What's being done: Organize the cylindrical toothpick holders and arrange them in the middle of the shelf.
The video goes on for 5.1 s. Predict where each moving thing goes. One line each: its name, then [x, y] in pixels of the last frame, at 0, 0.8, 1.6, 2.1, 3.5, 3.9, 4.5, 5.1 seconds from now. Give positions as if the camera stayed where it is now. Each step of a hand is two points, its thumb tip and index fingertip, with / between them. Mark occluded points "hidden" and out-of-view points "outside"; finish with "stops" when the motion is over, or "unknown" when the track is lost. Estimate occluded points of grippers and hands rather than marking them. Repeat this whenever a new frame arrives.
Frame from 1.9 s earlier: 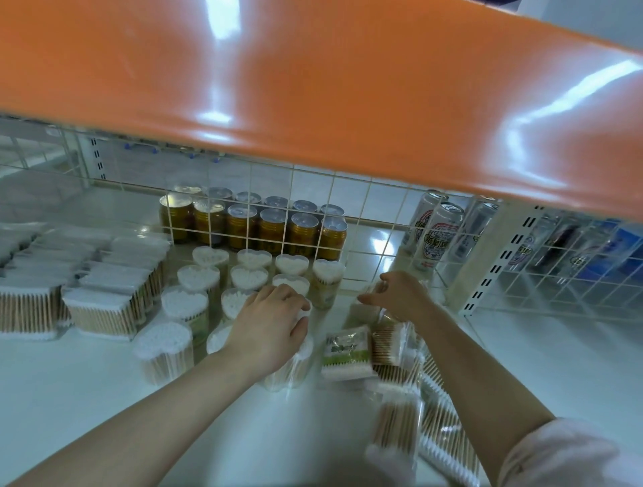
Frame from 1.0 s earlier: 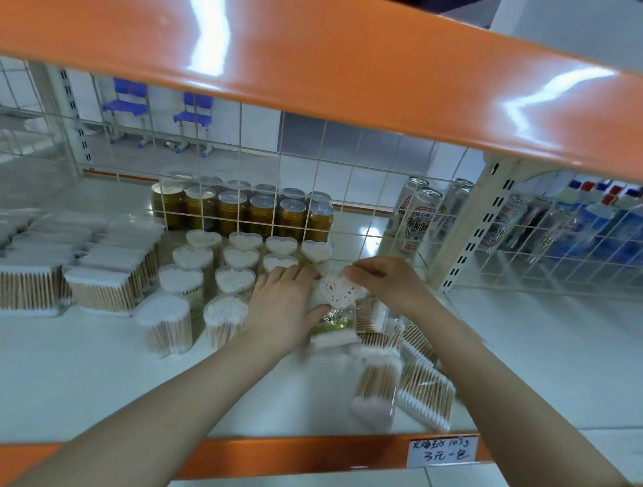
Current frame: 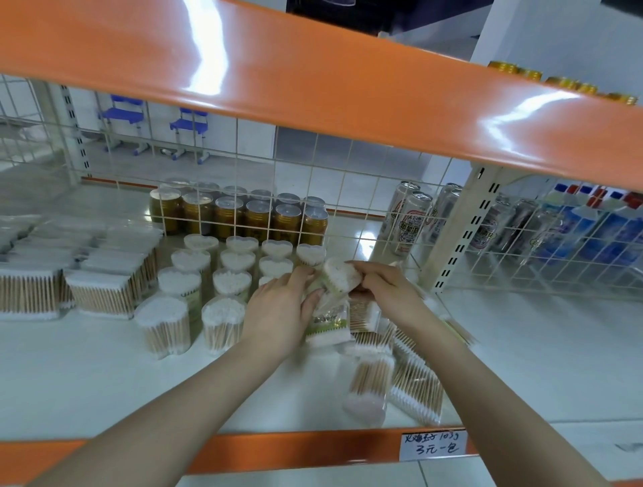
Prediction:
heart-shaped clear swab holder with yellow label: [335, 281] [328, 283] [331, 284] [316, 294] [316, 306] [313, 313] [338, 298] [317, 268]
left hand: [319, 282]/[311, 262] [314, 298]/[313, 257] [306, 291]/[298, 257] [295, 275]/[300, 252] [300, 282]/[310, 255] [302, 289]/[310, 263] [293, 295]/[301, 268] [270, 292]/[276, 275]
right hand: [362, 277]/[337, 263] [351, 289]/[341, 273] [346, 313]/[353, 274] [325, 325]/[326, 293] [334, 340]/[328, 299] [327, 336]/[323, 304] [332, 321]/[348, 279] [307, 285]/[330, 251]

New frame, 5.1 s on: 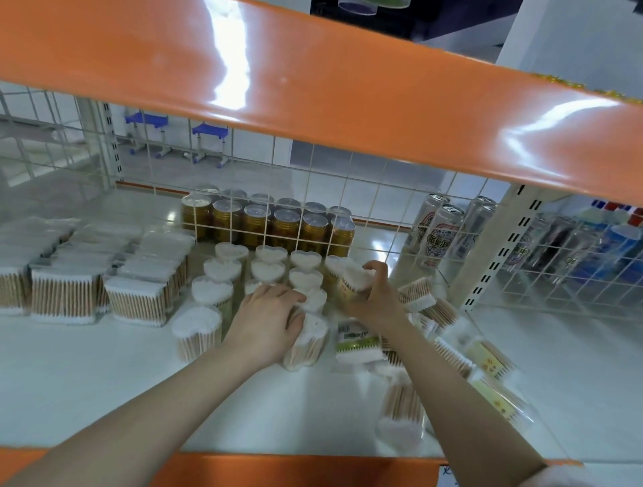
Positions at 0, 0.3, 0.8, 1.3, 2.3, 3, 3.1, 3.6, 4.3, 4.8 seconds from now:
heart-shaped clear swab holder with yellow label: [353, 284] [348, 285] [343, 290] stops
flat cotton swab packet with green label: [358, 342] [358, 342] [358, 342] [358, 342] [358, 342] [358, 342] [358, 342] [353, 347] [373, 361] [347, 358]
left hand: [304, 306]/[308, 288] [309, 309]/[311, 290] [308, 309]/[313, 289] [303, 315]/[293, 330] [307, 310]/[306, 301] [317, 305]/[317, 289] [318, 308]/[322, 291] [309, 334]/[314, 323] [328, 351]/[327, 307] [314, 353]/[321, 330]
right hand: [338, 299]/[362, 265] [333, 304]/[353, 268] [332, 300]/[352, 272] [338, 303]/[350, 278] [336, 296]/[350, 275] [361, 298]/[366, 279] [363, 308]/[366, 289] [356, 367]/[361, 330] [382, 383]/[378, 302] [364, 379]/[358, 313]

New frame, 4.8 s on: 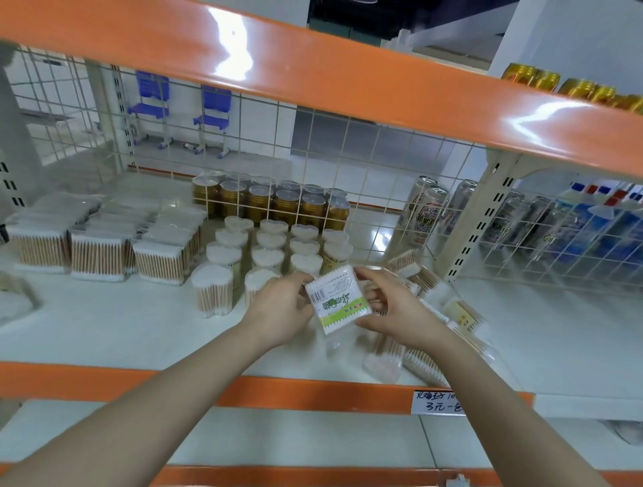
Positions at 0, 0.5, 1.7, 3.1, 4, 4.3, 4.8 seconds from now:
flat cotton swab packet with green label: [338, 299] [327, 287] [315, 297] [145, 292] [108, 294] [144, 288] [135, 271]
left hand: [310, 299]/[316, 282] [307, 304]/[298, 289] [295, 324]/[295, 306] [128, 306]/[122, 296] [109, 309]/[85, 295] [83, 295]/[93, 283] [56, 274]/[72, 267]
right hand: [352, 319]/[348, 267] [350, 294]/[356, 271] [328, 270]/[317, 263] [161, 269]/[153, 254] [110, 257]/[124, 259] [134, 270]/[137, 255] [126, 258]/[119, 242]

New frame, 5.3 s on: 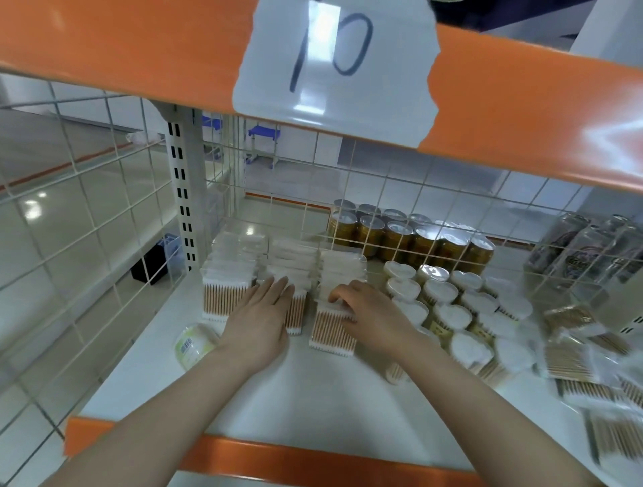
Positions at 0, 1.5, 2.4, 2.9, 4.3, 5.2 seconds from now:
flat cotton swab packet with green label: [571, 360] [571, 360] [580, 366] [563, 363] [563, 350] [530, 362]
left hand: [273, 344]/[285, 294] [408, 334]/[415, 310] [538, 369]/[530, 340] [537, 370]/[519, 341] [550, 366]/[527, 332] [519, 380]/[507, 358]
right hand: [336, 314]/[325, 295] [488, 338]/[477, 319] [609, 387]/[588, 350] [591, 379]/[566, 342] [607, 342]/[590, 320] [582, 345]/[555, 323]

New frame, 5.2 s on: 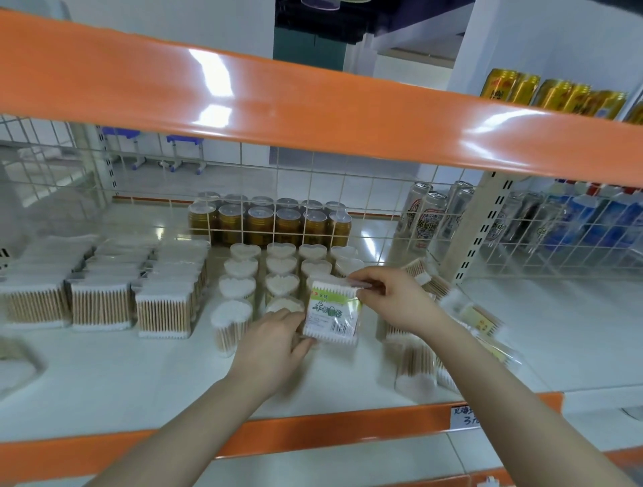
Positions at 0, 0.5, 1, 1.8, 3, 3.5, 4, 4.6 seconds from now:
flat cotton swab packet with green label: [333, 311] [327, 320] [323, 325] [245, 345] [70, 314] [80, 321] [80, 345] [77, 361]
left hand: [313, 328]/[311, 312] [312, 348]/[302, 333] [302, 354]/[304, 334] [235, 337]/[226, 327] [81, 335]/[99, 295] [93, 343]/[111, 300] [77, 407]/[86, 359] [100, 362]/[117, 330]
right hand: [358, 287]/[344, 273] [351, 290]/[337, 279] [347, 296]/[329, 285] [278, 306]/[258, 293] [172, 288]/[161, 277] [162, 298]/[153, 273] stops

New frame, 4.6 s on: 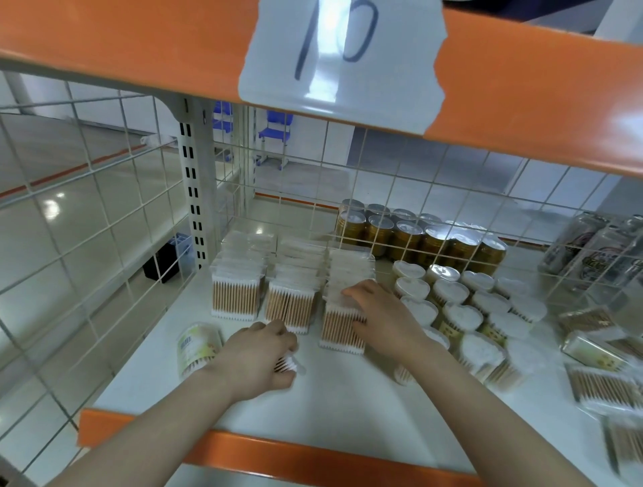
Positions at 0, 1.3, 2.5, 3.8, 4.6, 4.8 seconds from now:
flat cotton swab packet with green label: [285, 362] [298, 320] [288, 318] stops
clear cylindrical swab holder with yellow-green label: [199, 350] [199, 350] [199, 350] [218, 358] [335, 370] [361, 375]
left hand: [298, 367]/[304, 335] [286, 355]/[287, 310] [195, 335]/[205, 315] [168, 370]/[169, 331] [297, 373]/[295, 326] [333, 380]/[328, 333]
right hand: [349, 315]/[337, 285] [352, 314]/[336, 288] [301, 327]/[289, 304] [216, 372]/[244, 348] [337, 360]/[339, 313] [366, 365]/[362, 319]

